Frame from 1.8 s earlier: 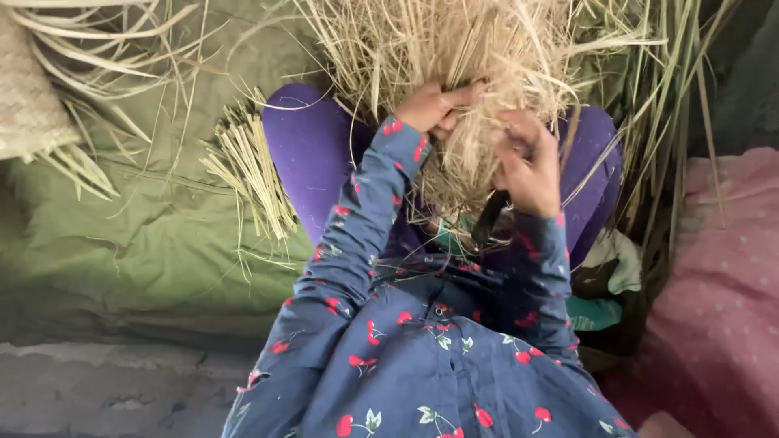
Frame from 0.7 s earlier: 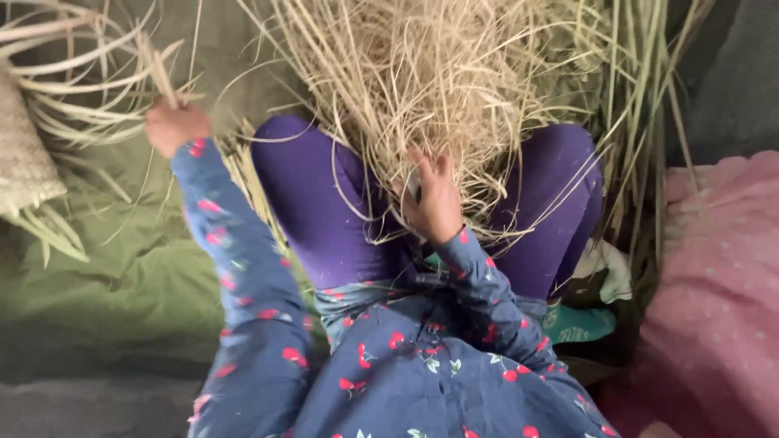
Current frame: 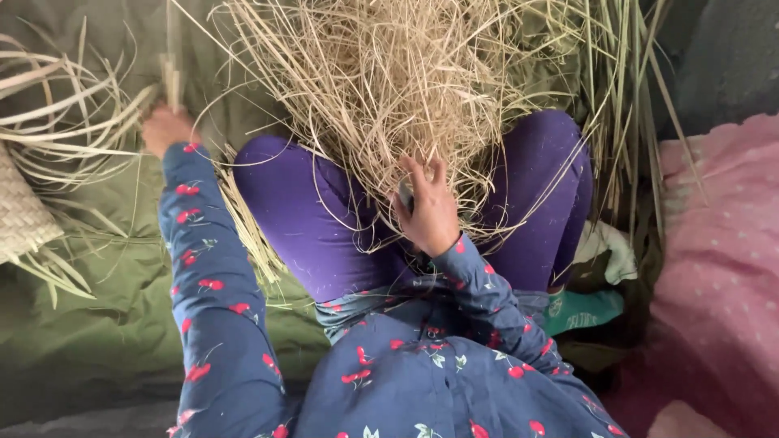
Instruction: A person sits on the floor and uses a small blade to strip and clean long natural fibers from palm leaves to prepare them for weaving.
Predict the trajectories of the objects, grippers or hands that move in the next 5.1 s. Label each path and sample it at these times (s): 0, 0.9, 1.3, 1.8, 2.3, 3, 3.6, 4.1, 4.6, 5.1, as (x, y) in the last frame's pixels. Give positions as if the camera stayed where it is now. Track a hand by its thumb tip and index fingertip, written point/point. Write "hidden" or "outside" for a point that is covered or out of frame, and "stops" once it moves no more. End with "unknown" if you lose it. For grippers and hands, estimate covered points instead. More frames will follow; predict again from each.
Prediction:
small knife with curved black handle: (408, 201) (472, 166) (428, 126) (645, 142) (550, 168) (459, 193) (464, 221) (477, 185) (477, 201) (451, 249)
handful of short palm strips: (172, 92) (334, 249) (346, 250) (95, 171) (433, 190) (405, 168) (406, 161) (404, 157) (442, 242) (430, 289)
long palm leaf strip: hidden hidden hidden (624, 71) (469, 150) (417, 133) (417, 131) (408, 118) (472, 159) (444, 172)
left hand: (179, 112)/(170, 117) (331, 263)/(332, 247) (329, 247)/(342, 232) (136, 143)/(82, 127) (459, 177)/(483, 183) (417, 142)/(438, 142) (416, 138)/(430, 138) (415, 152)/(439, 157) (457, 237)/(468, 253) (446, 263)/(449, 290)
right hand: (398, 198)/(403, 159) (440, 110)/(431, 76) (408, 60)/(394, 28) (700, 88)/(700, 90) (456, 128)/(449, 112) (428, 192)/(422, 182) (421, 236)/(423, 198) (443, 202)/(459, 167) (458, 169)/(450, 134) (422, 246)/(407, 243)

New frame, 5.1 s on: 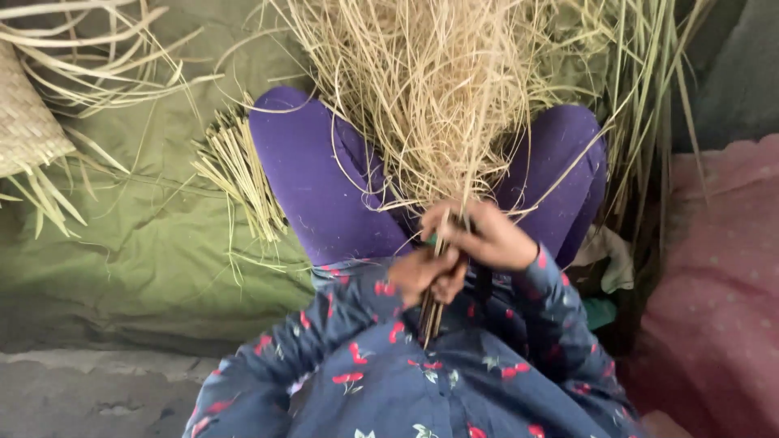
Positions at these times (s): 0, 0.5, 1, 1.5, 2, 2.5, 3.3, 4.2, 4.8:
small knife with curved black handle: (469, 237) (490, 165) (459, 171) (484, 145) (467, 151) (467, 206) (468, 238) (480, 204) (501, 161)
handful of short palm strips: (438, 277) (413, 119) (389, 116) (384, 126) (400, 132) (407, 145) (443, 154) (445, 118) (422, 157)
long palm leaf strip: (471, 158) (461, 51) (551, 56) (576, 73) (563, 82) (467, 168) (458, 126) (458, 86) (558, 97)
left hand: (458, 252)/(457, 280) (406, 130)/(429, 130) (406, 119)/(388, 108) (408, 129)/(389, 121) (415, 137)/(398, 130) (430, 172)/(421, 134) (445, 106)/(453, 128) (449, 113)/(456, 134) (417, 167)/(413, 155)
right hand: (440, 231)/(425, 225) (481, 129)/(475, 105) (453, 171)/(440, 139) (486, 125)/(475, 117) (478, 111)/(459, 154) (489, 150)/(467, 204) (463, 202)/(470, 239) (440, 221)/(456, 185) (499, 127)/(484, 144)

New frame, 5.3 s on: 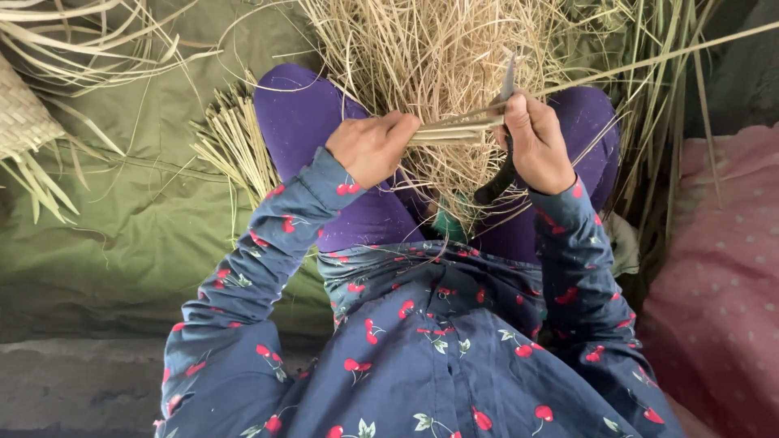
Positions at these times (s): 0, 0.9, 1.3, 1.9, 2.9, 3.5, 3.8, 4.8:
small knife with curved black handle: (508, 134) (530, 258) (441, 205) (504, 139) (513, 123) (470, 155) (510, 168) (537, 71)
handful of short palm strips: (426, 131) (261, 69) (406, 111) (429, 99) (427, 108) (255, 49) (240, 57) (509, 174)
long palm leaf strip: (609, 69) (513, 187) (429, 98) hidden (557, 52) hidden hidden hidden
tangled heap of palm shavings: (444, 67) (444, 67) (444, 67) (444, 67) (444, 67) (444, 67) (444, 67) (472, 43)
left hand: (406, 129)/(404, 132) (251, 61)/(256, 42) (420, 104)/(438, 126) (448, 151)/(444, 133) (420, 143)/(425, 138) (268, 39)/(286, 48) (261, 60)/(275, 69) (499, 186)/(503, 163)
right hand: (515, 95)/(492, 134) (535, 240)/(543, 268) (430, 203)/(445, 219) (508, 97)/(490, 141) (507, 83)/(495, 111) (451, 166)/(471, 167) (487, 200)/(522, 178) (513, 52)/(536, 13)

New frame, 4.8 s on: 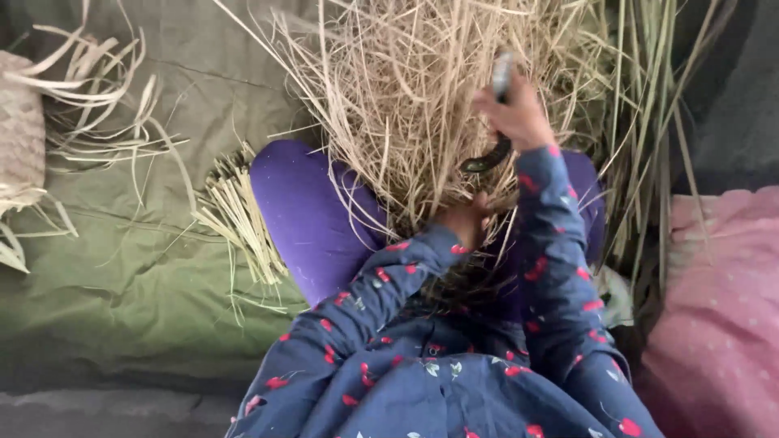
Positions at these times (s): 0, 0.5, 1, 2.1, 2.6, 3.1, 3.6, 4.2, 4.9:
small knife with curved black handle: (502, 116) (502, 120) (481, 129) (490, 135) (490, 134) (389, 134) (483, 159) (376, 128) hidden
handful of short palm strips: (489, 207) (432, 190) hidden (326, 174) (414, 187) (389, 213) (421, 170) (422, 210) (478, 250)
tangled heap of palm shavings: (438, 97) (443, 100) (436, 109) (435, 120) (426, 113) (446, 94) (480, 98) (491, 98) (536, 119)
left hand: (480, 219)/(484, 197) (431, 205)/(438, 191) (338, 12)/outside (365, 199)/(368, 194) (422, 215)/(412, 221) (414, 219)/(419, 230) (433, 185)/(429, 203) (463, 215)/(464, 225) (449, 248)/(461, 229)
right hand: (478, 101)/(495, 68) (504, 129)/(503, 117) (482, 140)/(477, 117) (479, 107)/(482, 88) (466, 120)/(479, 89) (392, 147)/(391, 103) (466, 167)/(472, 158) (402, 124)/(379, 100) (528, 179)/(536, 178)

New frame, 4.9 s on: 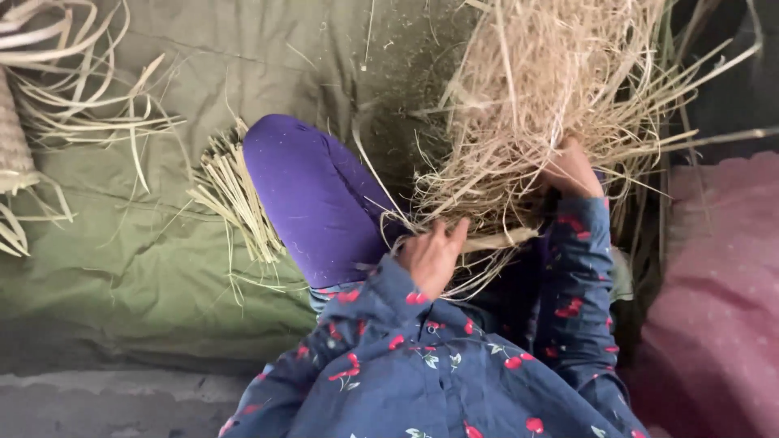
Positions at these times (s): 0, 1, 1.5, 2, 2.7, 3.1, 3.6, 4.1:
small knife with curved black handle: hidden hidden hidden (612, 125) (424, 209) (459, 153) (418, 194) (430, 215)
handful of short palm strips: (481, 242) hidden hidden (464, 110) (416, 225) (380, 227) (239, 210) (229, 208)
tangled heap of palm shavings: (542, 103) (528, 78) (411, 49) (442, 71) (431, 73) stops
left hand: (450, 240)/(463, 221) (474, 161)/(466, 159) (418, 134)/(408, 92) (437, 126)/(445, 87) (442, 218)/(434, 244) (411, 239)/(427, 230) (257, 202)/(246, 199) (246, 207)/(214, 222)
right hand: (533, 166)/(541, 164) (500, 155)/(522, 141) (428, 107)/(425, 106) (603, 80)/(627, 56) (434, 239)/(425, 218) (442, 171)/(449, 133) (414, 212)/(423, 204) (416, 230)/(409, 194)

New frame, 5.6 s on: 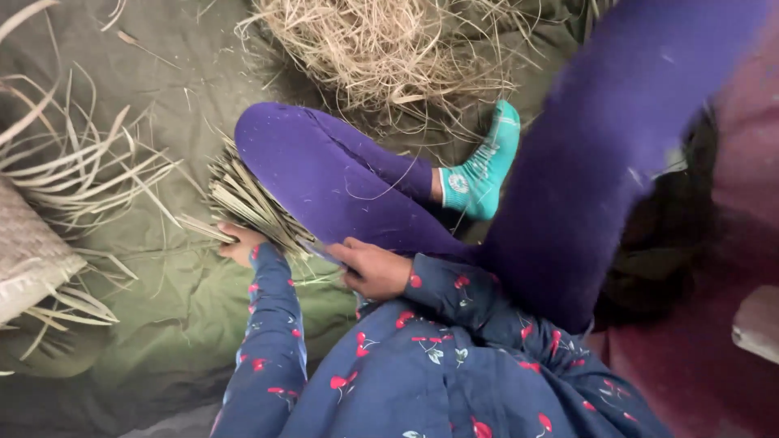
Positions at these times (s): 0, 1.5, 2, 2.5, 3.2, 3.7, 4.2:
small knife with curved black handle: (341, 260) (282, 226) (297, 213) (309, 219) (322, 228) (303, 246) (290, 238)
large bundle of cut palm strips: (258, 207) (206, 240) (244, 241) (272, 240) (264, 258) (238, 267) (205, 280)
left hand: (220, 220)/(223, 240) (259, 218)/(251, 238) (301, 210)/(288, 222) (309, 215)/(300, 228) (320, 217)/(309, 228) (303, 238)/(279, 244) (284, 234)/(252, 232)
right hand: (345, 281)/(335, 266) (271, 241)/(278, 216) (295, 239)/(297, 219) (314, 238)/(310, 231) (319, 242)/(315, 239) (301, 263)/(300, 248) (290, 254)/(280, 243)

